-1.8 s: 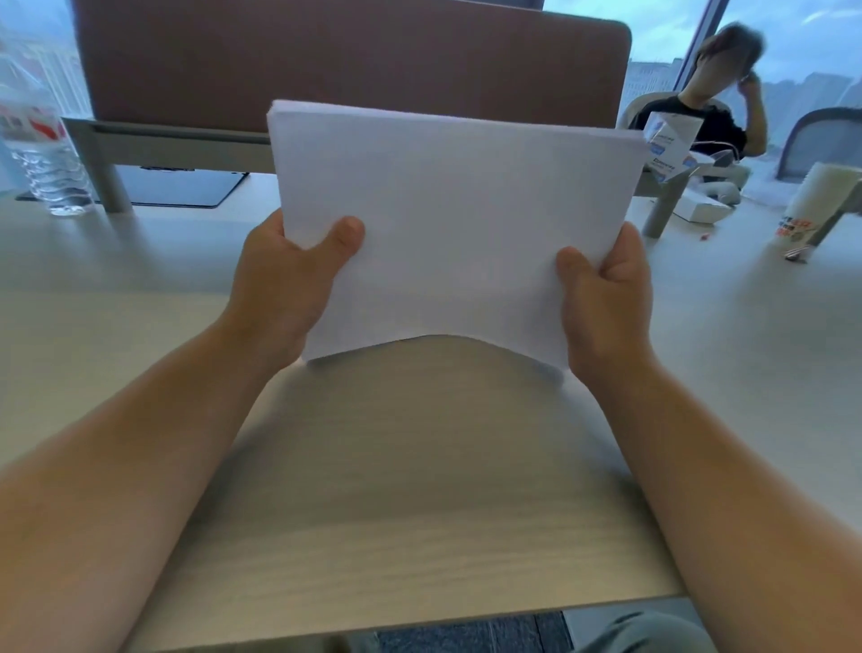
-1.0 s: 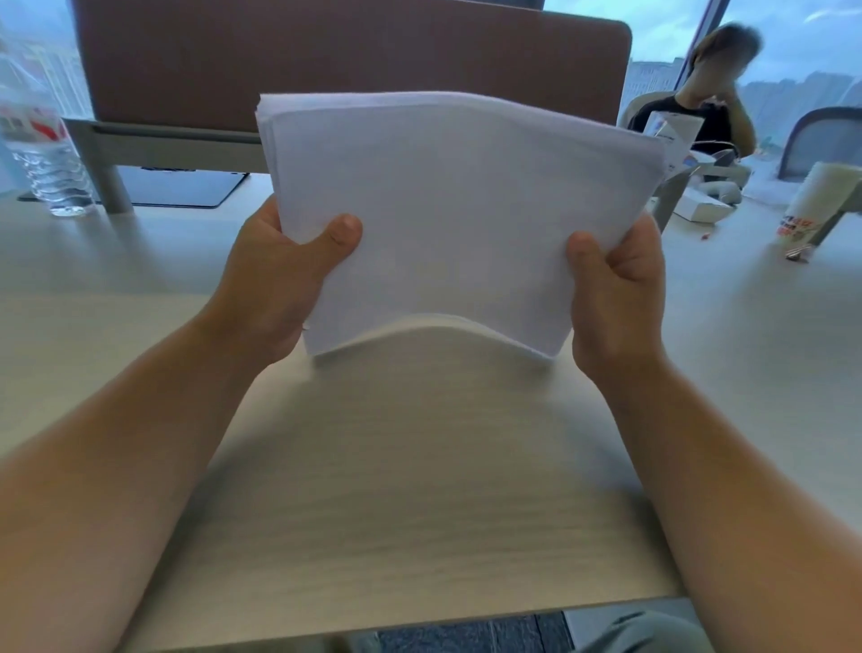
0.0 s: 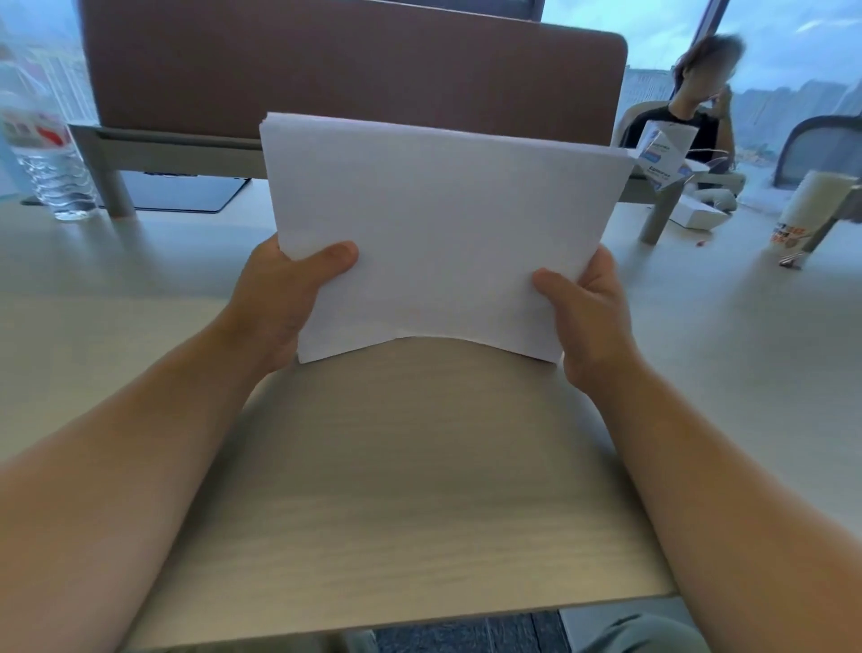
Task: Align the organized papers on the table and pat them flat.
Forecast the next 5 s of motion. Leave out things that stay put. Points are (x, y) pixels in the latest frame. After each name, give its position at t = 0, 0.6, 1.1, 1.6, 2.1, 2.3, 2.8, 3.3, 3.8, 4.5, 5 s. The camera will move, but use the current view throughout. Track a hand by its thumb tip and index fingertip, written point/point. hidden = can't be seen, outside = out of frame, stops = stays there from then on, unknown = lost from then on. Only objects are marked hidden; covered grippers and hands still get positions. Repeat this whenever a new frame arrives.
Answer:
stack of white papers: (442, 237) (443, 248) (448, 248) (443, 244) (431, 222) (395, 188) (476, 206) (457, 229) (450, 170) stops
left hand: (356, 248)/(350, 227) (327, 214)/(331, 207) (348, 223)/(345, 212) (352, 238)/(348, 223) (311, 211)/(325, 211) (305, 202)/(311, 203) (382, 270)/(379, 224) (364, 235)/(375, 230) (376, 223)/(386, 200) (362, 209)/(367, 197) (394, 232)/(387, 224)
right hand: (537, 280)/(553, 250) (568, 258)/(574, 239) (556, 271)/(561, 245) (549, 268)/(562, 242) (566, 250)/(578, 243) (516, 258)/(519, 258) (530, 287)/(521, 264) (553, 261)/(540, 253) (521, 263)/(510, 224) (534, 247)/(539, 220) (529, 258)/(526, 242)

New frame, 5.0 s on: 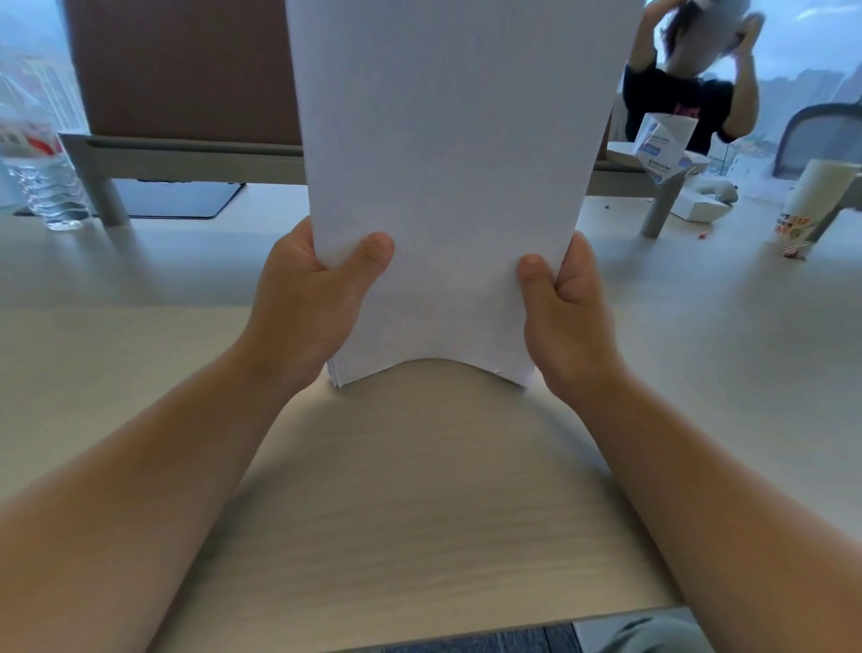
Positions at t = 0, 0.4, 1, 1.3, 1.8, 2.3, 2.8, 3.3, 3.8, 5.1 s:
stack of white papers: (447, 175) (448, 179) (374, 169) (359, 172) (358, 171) (361, 171) (376, 173) (379, 174) (427, 180) (443, 179)
left hand: (389, 234)/(381, 226) (374, 218)/(374, 217) (299, 202)/(315, 203) (287, 201)/(305, 198) (281, 198)/(299, 197) (287, 202)/(302, 199) (297, 203)/(312, 203) (299, 204)/(311, 204) (339, 201)/(353, 198) (383, 222)/(387, 225)
right hand: (528, 257)/(525, 240) (529, 256)/(535, 238) (497, 284)/(500, 210) (513, 289)/(487, 279) (479, 329)/(475, 311) (524, 263)/(472, 287) (491, 327)/(486, 326) (501, 340)/(490, 323) (521, 265)/(516, 247) (521, 260)/(529, 232)

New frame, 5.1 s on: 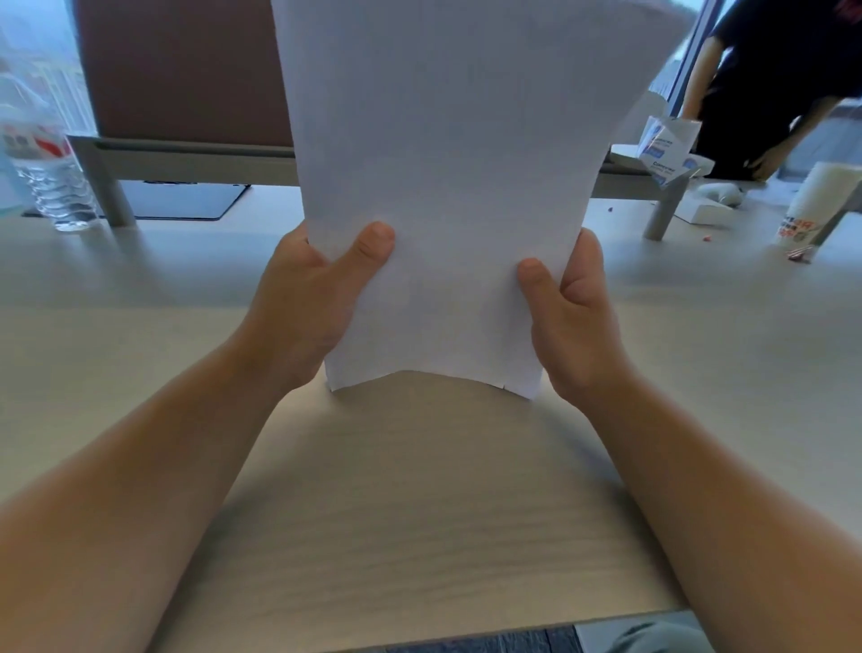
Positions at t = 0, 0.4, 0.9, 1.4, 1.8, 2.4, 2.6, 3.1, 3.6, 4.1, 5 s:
stack of white papers: (448, 182) (409, 192) (416, 211) (447, 241) (444, 253) (438, 246) (440, 232) (447, 247) (441, 259) (445, 260) (439, 252)
left hand: (388, 224)/(393, 227) (329, 210)/(345, 218) (381, 258)/(384, 238) (347, 245)/(354, 240) (338, 228)/(332, 211) (358, 260)/(345, 242) (345, 244)/(334, 227) (342, 224)/(345, 221) (346, 239)/(341, 217) (340, 220)/(336, 207) (354, 249)/(341, 225)
right hand: (525, 262)/(534, 234) (512, 269)/(518, 260) (492, 292)/(486, 267) (560, 266)/(558, 239) (571, 259)/(577, 227) (538, 275)/(552, 241) (554, 266)/(562, 228) (555, 264)/(562, 229) (564, 253)/(577, 222) (589, 245)/(600, 213) (554, 267)/(561, 231)

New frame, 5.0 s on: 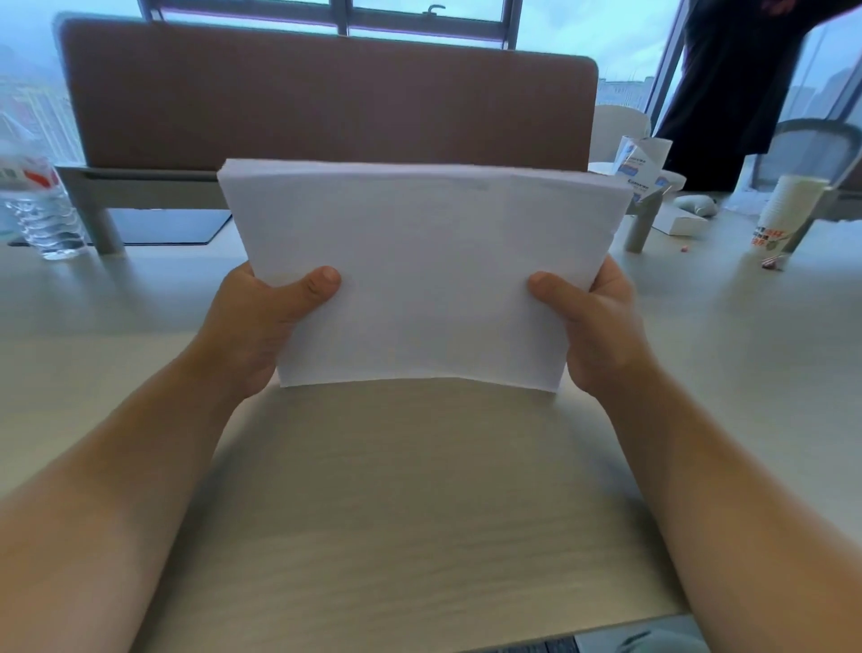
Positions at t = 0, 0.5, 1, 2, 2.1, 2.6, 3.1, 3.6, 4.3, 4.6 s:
stack of white papers: (423, 275) (429, 273) (435, 227) (414, 374) (417, 360) (437, 206) (441, 214) (435, 209) (434, 212) (433, 216)
left hand: (340, 276)/(328, 251) (334, 269)/(330, 260) (401, 275)/(400, 271) (354, 347)/(348, 343) (355, 321)/(358, 315) (334, 234)/(362, 226) (333, 223)/(358, 222) (364, 243)/(367, 245) (289, 217)/(345, 244) (288, 231)/(342, 249)
right hand: (534, 286)/(540, 251) (523, 294)/(532, 265) (507, 295)/(520, 273) (470, 358)/(478, 365) (476, 343)/(477, 342) (520, 275)/(523, 257) (537, 256)/(535, 241) (524, 262)/(528, 240) (515, 266)/(522, 238) (527, 263)/(521, 243)

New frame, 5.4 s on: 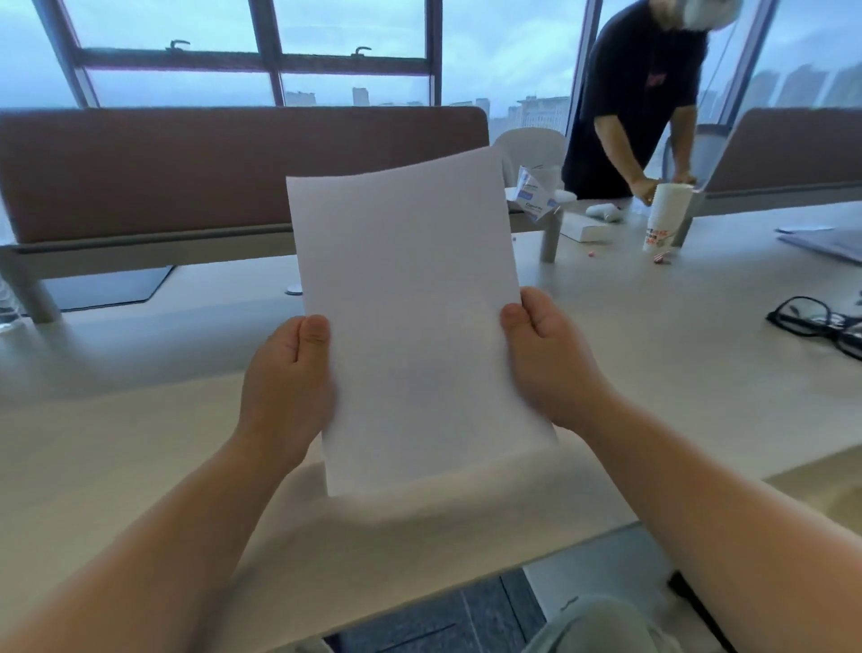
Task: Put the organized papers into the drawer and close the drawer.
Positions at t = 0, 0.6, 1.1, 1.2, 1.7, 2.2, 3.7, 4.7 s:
stack of white papers: (415, 323) (784, 464) outside outside outside outside outside outside
left hand: (313, 318)/(334, 346) (700, 473)/(719, 510) outside outside outside outside outside outside
right hand: (509, 306)/(499, 321) outside outside outside outside outside outside outside

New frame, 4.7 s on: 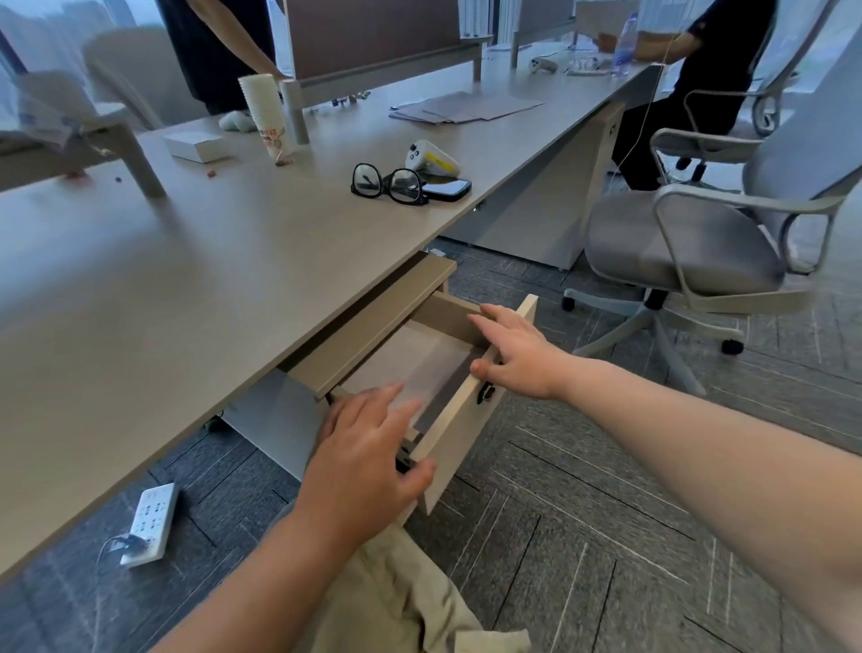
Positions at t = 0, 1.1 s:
beige cabinet drawer: (438, 384) (343, 340)
left hand: (433, 464)/(418, 405) (327, 395)/(326, 362)
right hand: (469, 365)/(471, 313) (385, 333)/(366, 307)

